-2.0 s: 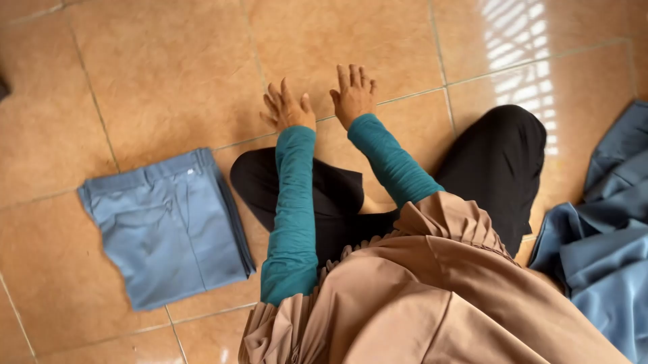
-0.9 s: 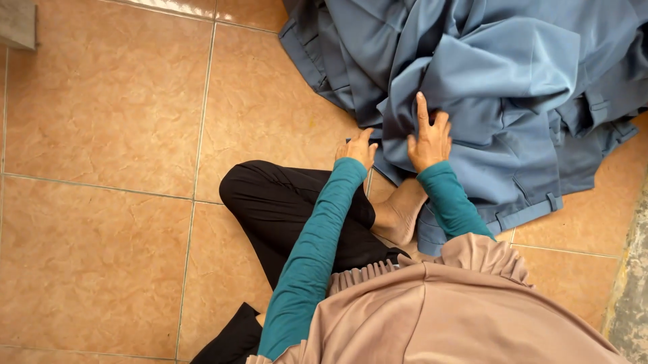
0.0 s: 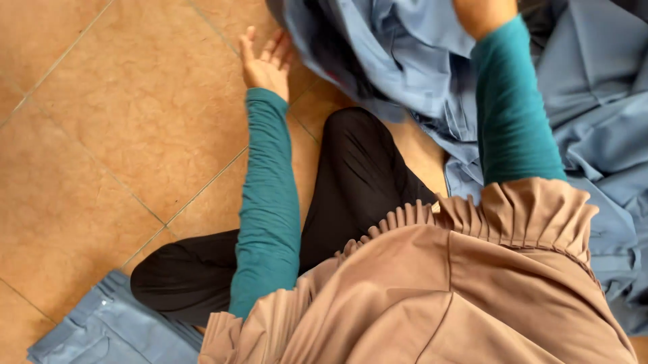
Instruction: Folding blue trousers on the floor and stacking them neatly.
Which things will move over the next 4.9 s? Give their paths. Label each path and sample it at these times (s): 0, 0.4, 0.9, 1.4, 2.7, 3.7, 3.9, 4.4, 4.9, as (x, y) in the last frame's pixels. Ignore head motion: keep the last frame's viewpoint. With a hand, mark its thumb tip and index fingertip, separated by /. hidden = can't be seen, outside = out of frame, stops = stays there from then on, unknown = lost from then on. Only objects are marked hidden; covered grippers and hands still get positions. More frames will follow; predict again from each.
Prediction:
blue trousers: (459, 84) (380, 30) (343, 10) (357, 23) (280, 75) (207, 138) (201, 144) (178, 160) (156, 173)
left hand: (250, 39)/(263, 32) (312, 96)/(306, 102) (300, 82)/(300, 80) (256, 90)/(253, 90) (202, 134)/(213, 141) (205, 167)/(215, 167) (172, 177)/(186, 187) (186, 164)/(207, 174) (113, 194)/(134, 198)

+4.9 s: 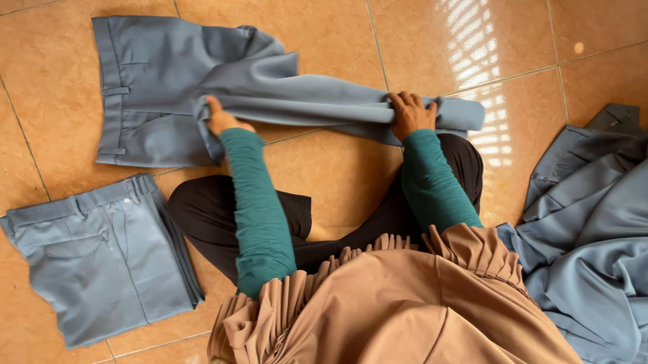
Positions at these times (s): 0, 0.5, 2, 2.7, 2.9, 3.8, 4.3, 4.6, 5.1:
blue trousers: (268, 91) (247, 109) (249, 97) (264, 91) (274, 91) (266, 101) (254, 98) stops
left hand: (206, 90)/(211, 106) (214, 133)/(224, 127) (298, 111)/(305, 105) (399, 66)/(403, 51) (391, 68)/(403, 59) (316, 109)/(319, 101) (307, 102)/(302, 91) (308, 96)/(300, 85) (297, 96)/(296, 94)
right hand: (393, 124)/(388, 95) (380, 78)/(378, 71) (429, 83)/(425, 77) (428, 91)/(430, 82) (441, 85)/(444, 79) (469, 93)/(468, 87) (474, 99)/(476, 92) (476, 100)/(480, 93) (485, 97)/(487, 90)

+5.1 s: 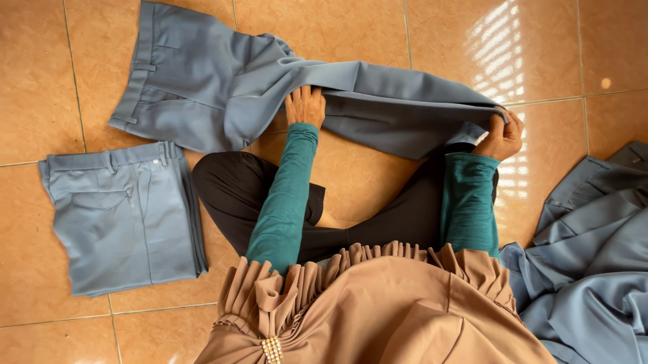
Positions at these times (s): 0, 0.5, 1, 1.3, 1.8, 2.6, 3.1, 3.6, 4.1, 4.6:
blue trousers: (278, 86) (282, 83) (289, 83) (295, 86) (240, 18) (289, 83) stops
left hand: (319, 93)/(318, 91) (317, 88)/(317, 82) (316, 95)/(309, 91) (301, 109)/(297, 107) (210, 24)/(210, 12) (277, 132)/(280, 124) (308, 142)/(308, 135) (302, 134)/(299, 133) (302, 139)/(303, 139) (354, 94)/(349, 73)
right hand: (493, 112)/(496, 106) (500, 117)/(501, 110) (518, 121)/(519, 111) (530, 108)/(533, 97) (525, 33)/(530, 24) (447, 123)/(443, 119) (445, 134)/(447, 125) (451, 129)/(444, 123) (442, 124)/(445, 122) (403, 100)/(415, 84)

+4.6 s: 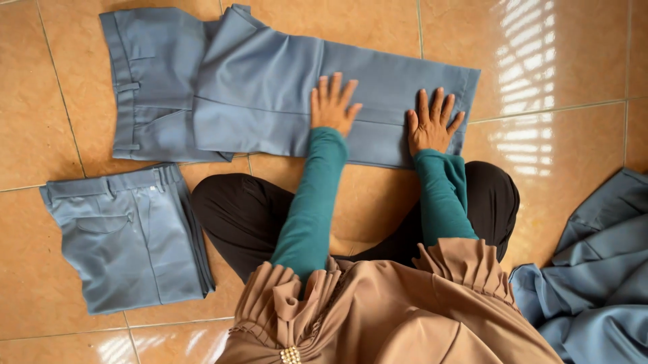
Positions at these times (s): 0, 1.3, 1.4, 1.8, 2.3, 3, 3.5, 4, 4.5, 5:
blue trousers: (283, 96) (282, 93) (284, 92) (353, 107) (321, 101) (305, 101) (305, 101) (305, 101) (301, 97) (348, 112)
left hand: (356, 102)/(350, 78) (331, 125)/(317, 105) (332, 123)/(318, 104) (430, 126)/(423, 105) (405, 93)/(416, 95) (359, 110)/(354, 86) (360, 85)/(353, 58) (341, 65)/(327, 39) (341, 139)/(321, 118) (369, 149)/(364, 130)
right hand: (410, 111)/(424, 91) (441, 124)/(460, 123) (440, 122)/(456, 117) (609, 108)/(628, 60) (427, 79)/(457, 42) (371, 102)/(374, 85) (418, 76)/(435, 54) (452, 61)/(473, 40) (446, 122)/(462, 107) (495, 156)/(513, 129)

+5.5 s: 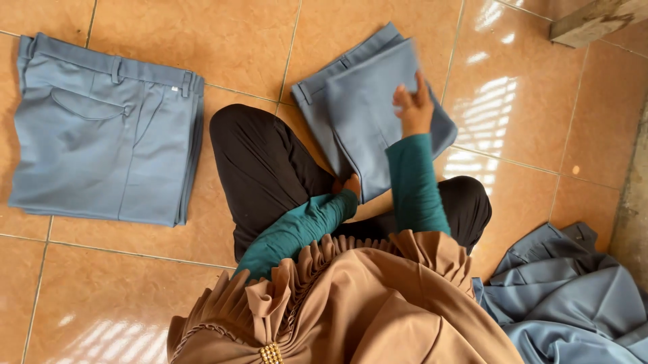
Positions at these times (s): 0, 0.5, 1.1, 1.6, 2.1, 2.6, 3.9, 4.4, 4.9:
blue trousers: (373, 111) (382, 105) (384, 112) (373, 108) (370, 107) (370, 107) (366, 103) (337, 101) (371, 96)
left hand: (353, 177)/(358, 179) (350, 146)/(354, 162) (321, 108)/(315, 102) (297, 132)/(295, 107) (348, 123)/(343, 102) (349, 122)/(346, 100) (320, 128)/(290, 106) (338, 103)/(317, 91) (389, 83)/(386, 67)
right hand: (401, 92)/(420, 75) (392, 137)/(407, 122) (402, 146)/(418, 134) (400, 140)/(426, 122) (393, 151)/(411, 145) (363, 107)/(374, 89) (381, 160)/(404, 138) (351, 174)/(363, 147) (384, 159)/(391, 149)

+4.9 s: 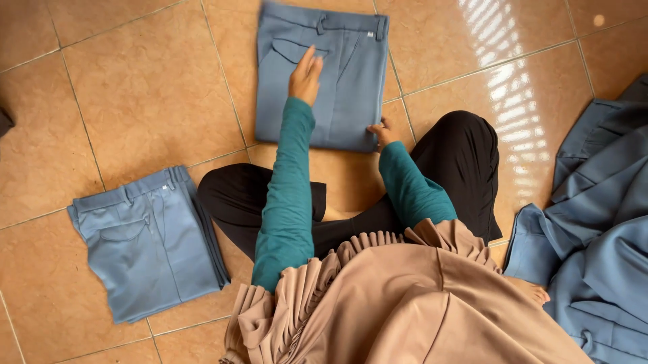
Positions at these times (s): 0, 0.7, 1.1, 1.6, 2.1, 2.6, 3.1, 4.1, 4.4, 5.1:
blue trousers: (322, 79) (334, 79) (339, 77) (342, 78) (341, 79) (343, 77) (342, 83) (343, 88) (341, 87) (339, 80)
left hand: (317, 62)/(311, 49) (274, 127)/(273, 123) (279, 126)/(278, 125) (287, 132)/(284, 129) (281, 130)/(277, 128) (285, 124)/(283, 122) (280, 96)/(279, 103) (286, 139)/(278, 126) (277, 136)/(273, 129) (361, 112)/(356, 90)
right hand: (368, 127)/(372, 113) (389, 125)/(395, 125) (392, 133)/(398, 130) (396, 133)/(403, 129) (405, 132)/(410, 129) (407, 101)/(409, 105) (402, 72)/(408, 76) (405, 126)/(414, 91) (404, 134)/(414, 97) (364, 99)/(374, 76)

